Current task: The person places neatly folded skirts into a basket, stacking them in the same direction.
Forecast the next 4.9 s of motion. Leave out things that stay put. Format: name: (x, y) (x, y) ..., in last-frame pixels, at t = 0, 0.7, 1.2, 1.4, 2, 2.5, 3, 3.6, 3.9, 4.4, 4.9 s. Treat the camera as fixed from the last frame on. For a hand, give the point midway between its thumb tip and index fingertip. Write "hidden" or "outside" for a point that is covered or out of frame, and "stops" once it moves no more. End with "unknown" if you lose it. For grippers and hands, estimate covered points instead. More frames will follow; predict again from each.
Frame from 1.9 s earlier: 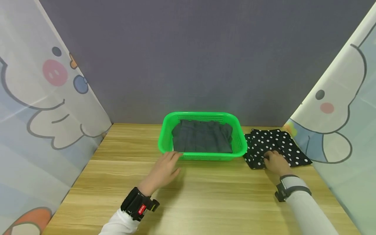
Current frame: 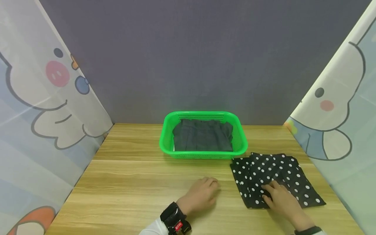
black skirt with white polka dots: (274, 180) (259, 185) (253, 186) (251, 187) (233, 189) (218, 190) (206, 189) (202, 188) stops
left hand: (218, 196) (232, 204) (227, 208) (224, 208) (208, 209) (192, 208) (178, 205) (175, 201) (177, 191) (176, 182) (176, 183)
right hand: (266, 197) (250, 204) (244, 204) (245, 204) (250, 199) (245, 196) (229, 199) (225, 194) (227, 186) (231, 183) (230, 183)

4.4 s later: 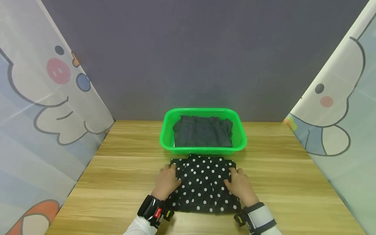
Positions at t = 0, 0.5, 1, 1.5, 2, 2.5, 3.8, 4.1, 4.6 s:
black skirt with white polka dots: (203, 184) (203, 183) (203, 182) (203, 182) (204, 181) (205, 182) (202, 183) (203, 173) (206, 150)
left hand: (176, 178) (176, 178) (176, 178) (177, 172) (177, 172) (180, 174) (173, 177) (174, 166) (177, 142)
right hand: (230, 178) (229, 179) (229, 178) (230, 172) (232, 173) (231, 173) (231, 168) (234, 159) (236, 136)

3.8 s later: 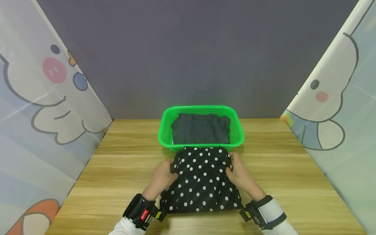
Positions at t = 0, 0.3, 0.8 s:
black skirt with white polka dots: (201, 179) (203, 169) (205, 147)
left hand: (173, 174) (174, 163) (176, 140)
right hand: (230, 164) (232, 155) (234, 132)

